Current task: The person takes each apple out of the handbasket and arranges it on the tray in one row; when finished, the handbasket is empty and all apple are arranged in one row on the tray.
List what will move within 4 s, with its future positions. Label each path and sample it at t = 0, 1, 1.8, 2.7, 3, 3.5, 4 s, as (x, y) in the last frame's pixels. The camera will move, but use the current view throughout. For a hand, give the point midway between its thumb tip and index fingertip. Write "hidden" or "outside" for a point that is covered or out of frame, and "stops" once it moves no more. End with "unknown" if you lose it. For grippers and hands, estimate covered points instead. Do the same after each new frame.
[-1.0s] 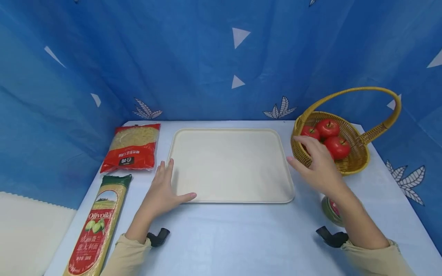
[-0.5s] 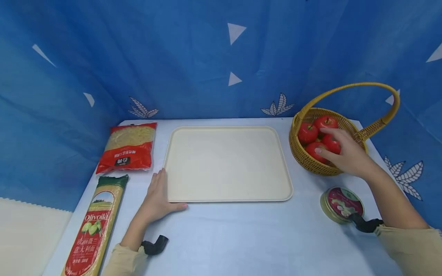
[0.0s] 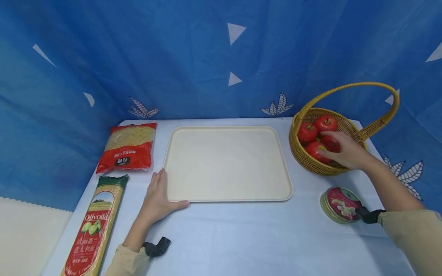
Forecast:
red apple: (317, 152) (317, 151) (318, 151) (327, 141) (314, 139) (279, 134) (247, 132)
right hand: (322, 144) (315, 153) (315, 152) (327, 140) (313, 141) (279, 136) (245, 134)

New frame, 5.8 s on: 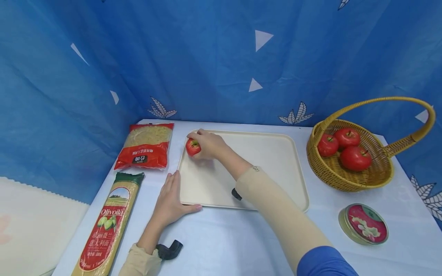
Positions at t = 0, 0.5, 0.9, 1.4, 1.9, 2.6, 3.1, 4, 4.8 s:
right hand: (188, 148) (188, 147) (189, 146) (199, 140) (244, 139) (338, 141) (363, 140) (360, 146) (355, 154)

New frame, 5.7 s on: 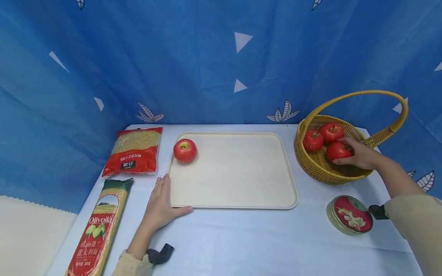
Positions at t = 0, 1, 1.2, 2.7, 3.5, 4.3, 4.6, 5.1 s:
red apple: (339, 153) (337, 149) (328, 150) (229, 144) (212, 149) stops
right hand: (338, 151) (334, 148) (326, 150) (226, 145) (207, 150) (207, 150) (207, 148) (234, 145)

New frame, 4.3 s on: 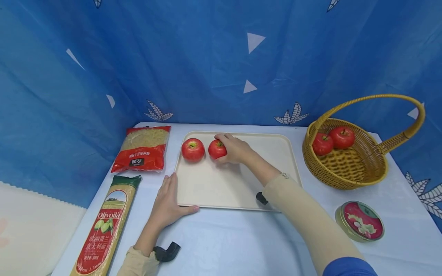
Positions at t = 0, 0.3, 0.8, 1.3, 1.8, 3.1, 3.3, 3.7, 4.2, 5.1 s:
red apple: (323, 144) (323, 144) (323, 144) (323, 144) (323, 144) (323, 142) (323, 142) (322, 142) (323, 144) (339, 145)
right hand: (214, 150) (216, 148) (244, 146) (304, 144) (331, 139) (322, 139) (320, 140) (318, 141) (318, 144) (335, 145)

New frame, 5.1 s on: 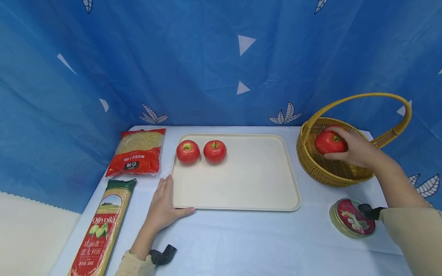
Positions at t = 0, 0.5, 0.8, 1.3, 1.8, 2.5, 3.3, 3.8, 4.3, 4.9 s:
red apple: (330, 143) (333, 148) (310, 153) (265, 154) (244, 152) (240, 151) stops
right hand: (327, 144) (330, 152) (307, 155) (264, 157) (241, 154) (236, 151) (240, 147) (264, 150) (308, 149) (332, 129)

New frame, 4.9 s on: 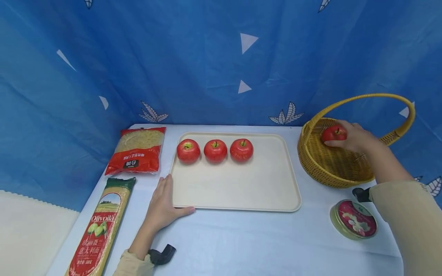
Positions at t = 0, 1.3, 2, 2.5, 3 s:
red apple: (334, 135) (331, 137) (332, 145) (331, 149) hidden
right hand: (334, 130) (332, 135) (333, 144) (329, 146) unknown

